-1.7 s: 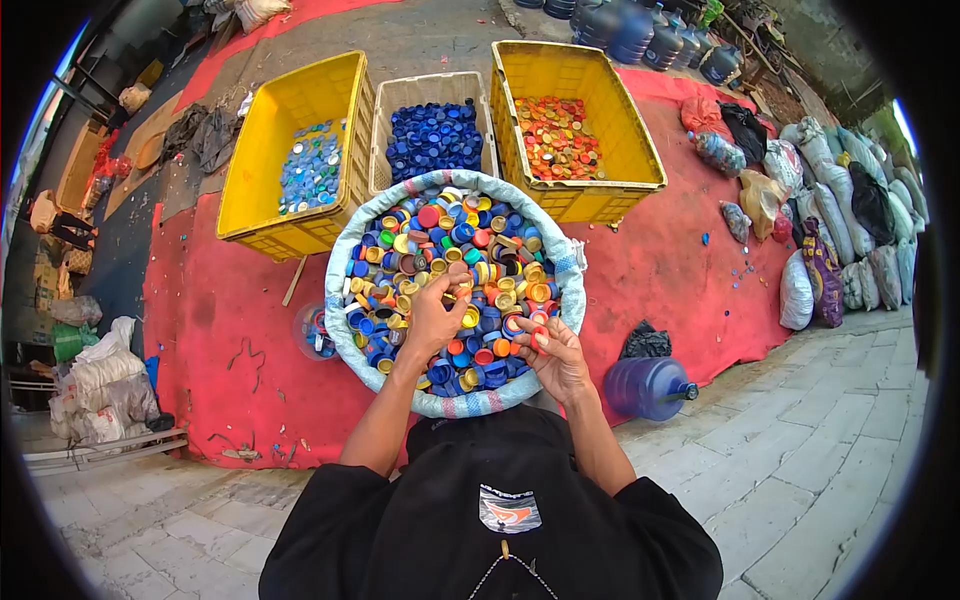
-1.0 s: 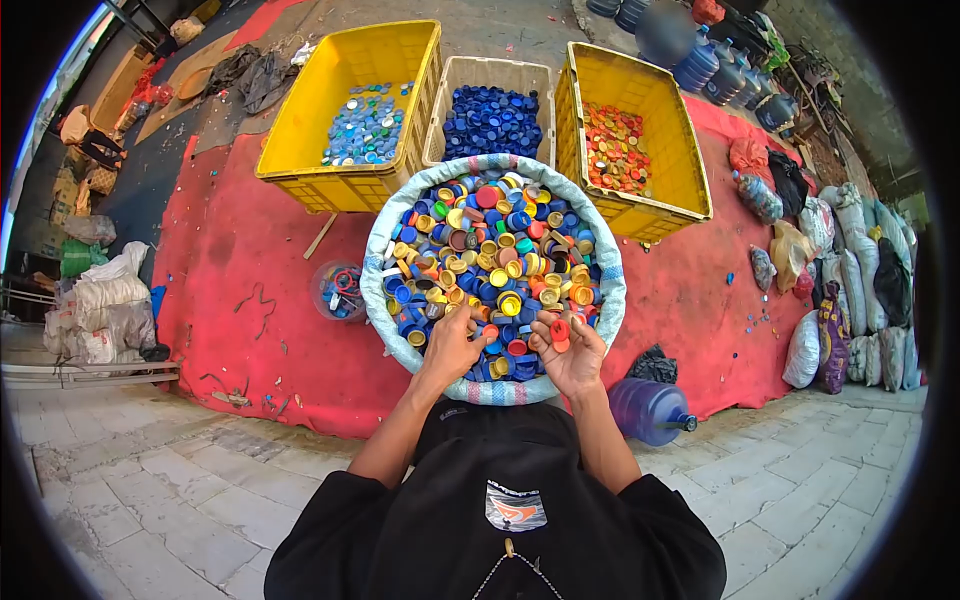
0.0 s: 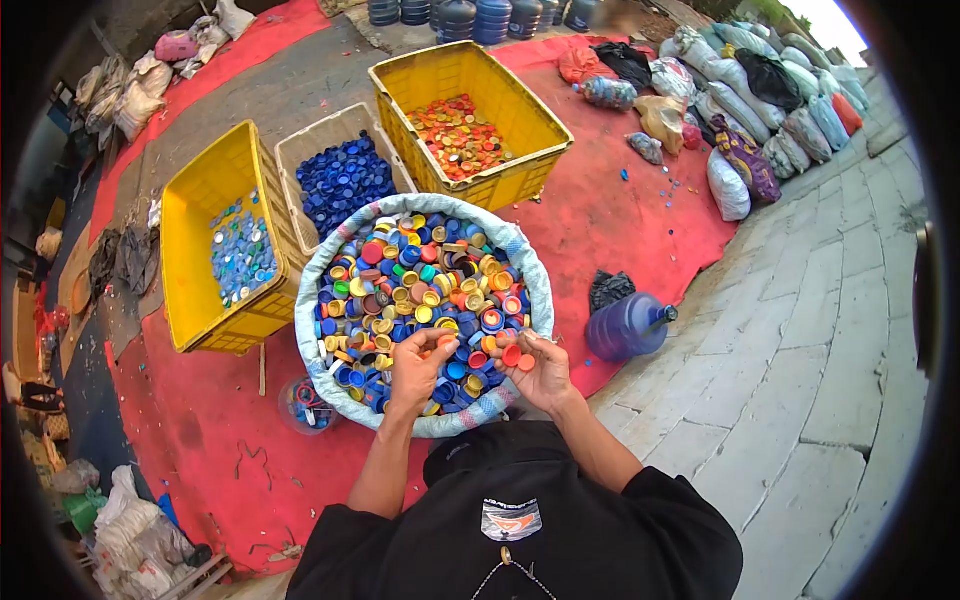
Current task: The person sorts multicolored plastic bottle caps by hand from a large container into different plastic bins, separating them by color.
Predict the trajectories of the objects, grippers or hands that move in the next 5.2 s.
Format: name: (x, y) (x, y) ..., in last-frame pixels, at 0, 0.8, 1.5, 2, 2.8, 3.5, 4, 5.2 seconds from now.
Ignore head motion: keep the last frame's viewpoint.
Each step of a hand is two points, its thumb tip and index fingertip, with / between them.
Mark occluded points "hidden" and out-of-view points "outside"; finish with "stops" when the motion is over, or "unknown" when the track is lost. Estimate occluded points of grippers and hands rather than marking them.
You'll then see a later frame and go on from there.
bunch of orange-red bottle caps: (518, 358) (615, 252) (617, 232) hidden hidden hidden hidden hidden
bunch of orange bottle caps: (446, 340) (568, 253) (583, 234) hidden hidden hidden hidden hidden
left hand: (456, 342)/(452, 331) (561, 239)/(565, 234) (576, 228)/(577, 223) (517, 114)/(514, 138) (389, 351)/(399, 347) (399, 369)/(398, 366) (455, 355)/(444, 350) (477, 327)/(459, 305)
right hand: (532, 333)/(520, 338) (624, 245)/(613, 232) (626, 222)/(607, 220) (596, 139)/(578, 135) (534, 271)/(539, 254) (481, 319)/(454, 297) (480, 316)/(456, 297) (542, 302)/(529, 292)

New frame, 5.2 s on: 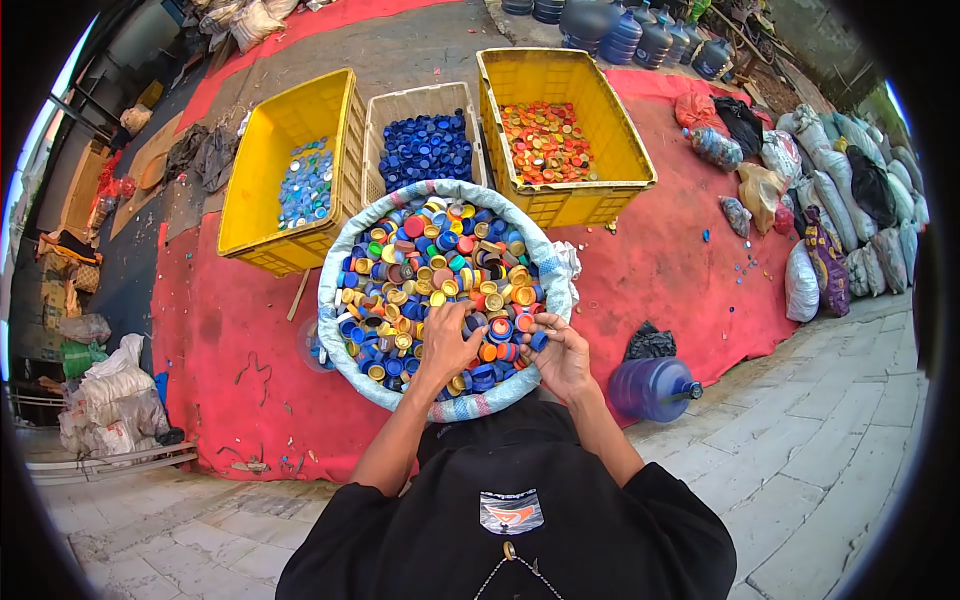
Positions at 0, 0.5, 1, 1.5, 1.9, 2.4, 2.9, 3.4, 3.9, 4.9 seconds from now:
bunch of dark blue bottle caps: (538, 342) (495, 348) (487, 345) hidden hidden hidden (487, 340) (502, 343) (530, 340) (517, 331)
bunch of dark blue bottle caps: (474, 322) (445, 349) (420, 357) (407, 355) hidden hidden hidden hidden hidden (417, 327)
left hand: (481, 330)/(471, 303) (438, 343)/(439, 331) (413, 350)/(415, 340) (409, 350)/(409, 340) (387, 356)/(388, 356) (393, 356)/(394, 355) (440, 334)/(446, 337) (452, 329)/(465, 336) (415, 320)/(401, 313) (435, 321)/(418, 314)
right hand: (547, 329)/(539, 316) (468, 361)/(469, 318) (457, 356)/(462, 319) (449, 337)/(446, 314) (435, 323)/(418, 305) (433, 320)/(416, 291) (455, 347)/(465, 296) (473, 344)/(489, 306) (527, 314)/(524, 297) (517, 315)/(509, 301)

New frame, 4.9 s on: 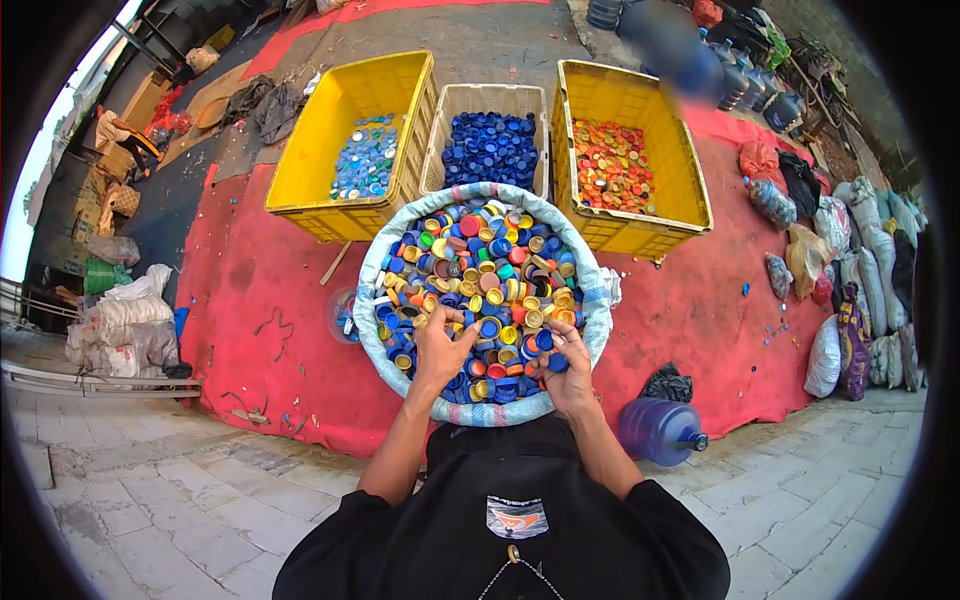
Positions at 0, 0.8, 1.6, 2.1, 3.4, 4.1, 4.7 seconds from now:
bunch of dark blue bottle caps: (552, 354) (540, 306) hidden hidden hidden hidden hidden
bunch of dark blue bottle caps: (454, 328) (492, 314) hidden hidden hidden hidden hidden
bunch of dark blue bottle caps: hidden hidden hidden hidden hidden (458, 348) (490, 369)
left hand: (474, 326)/(459, 316) (471, 295)/(496, 293) (362, 284)/(376, 301) (370, 344)/(382, 361) (381, 362)/(371, 350) (382, 362)/(372, 346) (391, 355)/(384, 339)
right hand: (556, 339)/(550, 322) (564, 314)/(541, 289) (546, 310)/(549, 291) (492, 343)/(481, 335) (432, 358)/(421, 317) (436, 348)/(439, 320) (509, 345)/(490, 351)

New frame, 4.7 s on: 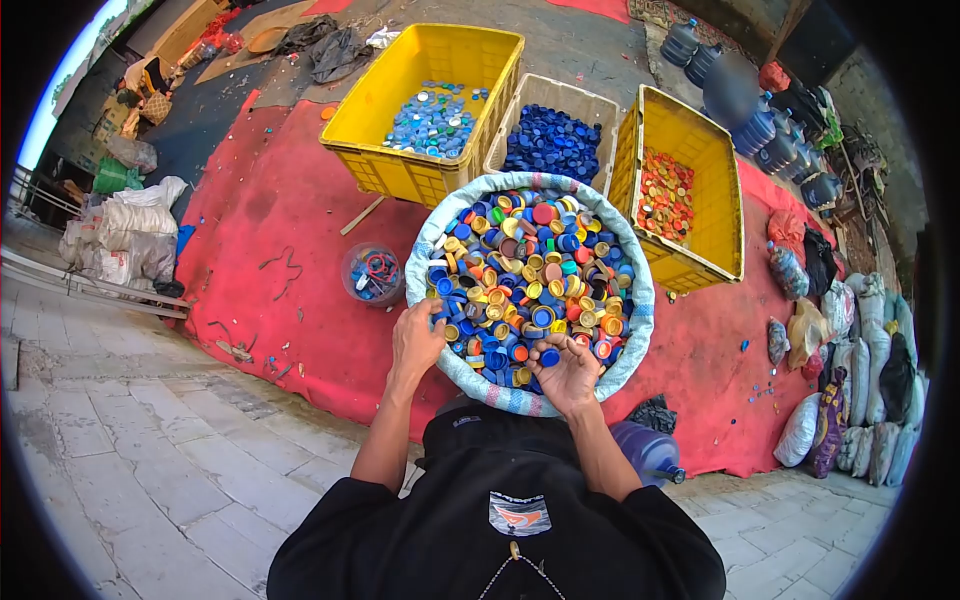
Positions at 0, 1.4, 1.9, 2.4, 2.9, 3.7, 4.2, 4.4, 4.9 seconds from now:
bunch of dark blue bottle caps: (549, 357) (543, 324) (574, 354) (565, 336) (569, 294) hidden hidden hidden hidden
bunch of dark blue bottle caps: (437, 316) hidden hidden (499, 331) (523, 275) hidden hidden hidden hidden
left hand: (440, 321)/(438, 303) (488, 357)/(475, 343) (500, 360)/(491, 343) (500, 324)/(510, 313) (520, 284)/(534, 258) (473, 265)/(471, 275) (504, 279)/(499, 279) (509, 293)/(506, 293) (495, 314)/(489, 310)
right hand: (574, 338)/(553, 339) (540, 320)/(539, 315) (583, 352)/(575, 331) (582, 353)/(565, 308) (567, 316)/(563, 276) (603, 325)/(605, 312) (582, 340)/(584, 316) (570, 348)/(572, 326) (570, 343)/(569, 326)

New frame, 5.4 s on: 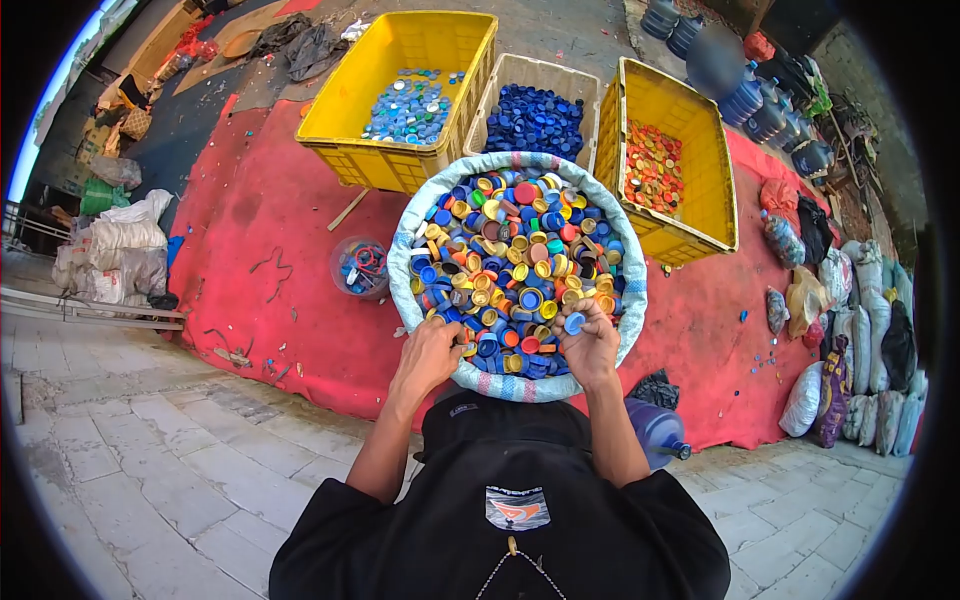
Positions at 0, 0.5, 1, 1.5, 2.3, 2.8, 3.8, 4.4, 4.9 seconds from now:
bunch of light blue bottle caps: (574, 322) (545, 334) hidden hidden (564, 337) (557, 341) (550, 332) (504, 293) (409, 106)
light blue bottle cap: hidden hidden (431, 303) (430, 334) hidden hidden (492, 318) (448, 288) (369, 107)
left hand: (458, 347)/(460, 340) (470, 350)/(462, 344) (418, 300)/(426, 293) (436, 308)/(437, 310) (493, 331)/(493, 318) (503, 330)/(501, 316) (492, 314)/(486, 312) (446, 301)/(450, 265) (365, 109)/(375, 101)
right hand: (586, 324)/(580, 307) (552, 325)/(545, 317) (494, 341)/(494, 329) (495, 336)/(495, 325) (562, 341)/(565, 329) (554, 345)/(557, 333) (557, 335)/(550, 318) (510, 319)/(496, 268) (417, 117)/(414, 105)

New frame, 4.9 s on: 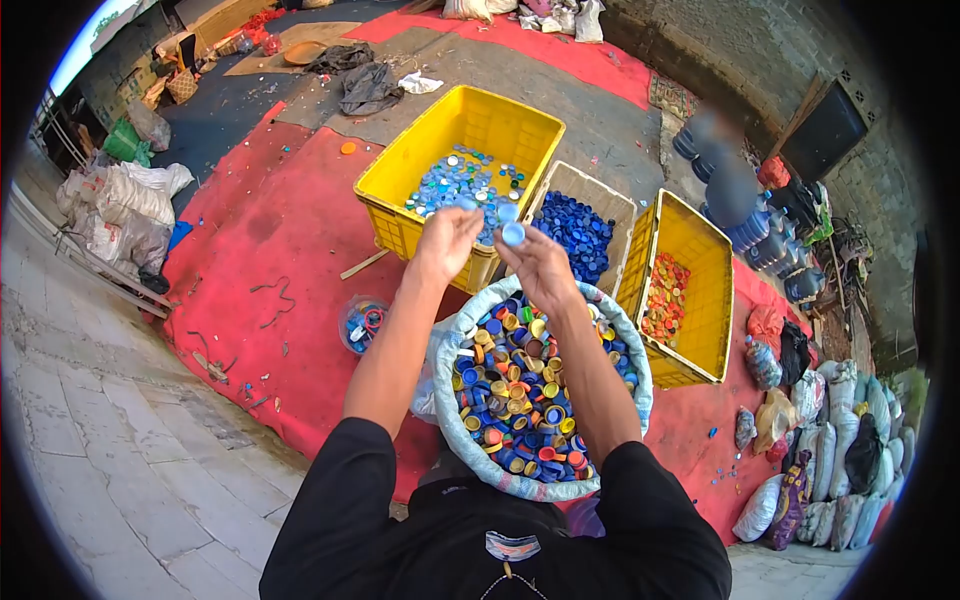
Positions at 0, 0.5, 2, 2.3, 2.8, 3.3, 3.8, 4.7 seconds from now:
sky blue bottle cap: hidden hidden (492, 321) (492, 363) (469, 395) (478, 395) (525, 372) (594, 335)
light blue bottle cap: hidden hidden hidden hidden hidden hidden (598, 383) (604, 440)
left hand: (465, 210)/(470, 202) (475, 343)/(467, 332) (492, 329)/(491, 317) (485, 349)/(492, 347) (474, 369)/(479, 371) (487, 368)/(486, 369) (539, 353)/(532, 352) (596, 337)/(592, 334)
right hand: (517, 241)/(511, 224) (570, 382)/(572, 364) (566, 428)/(566, 417) (571, 373)/(573, 361) (554, 340)/(547, 331) (566, 341)/(565, 334) (611, 387)/(610, 381) (614, 449)/(614, 426)

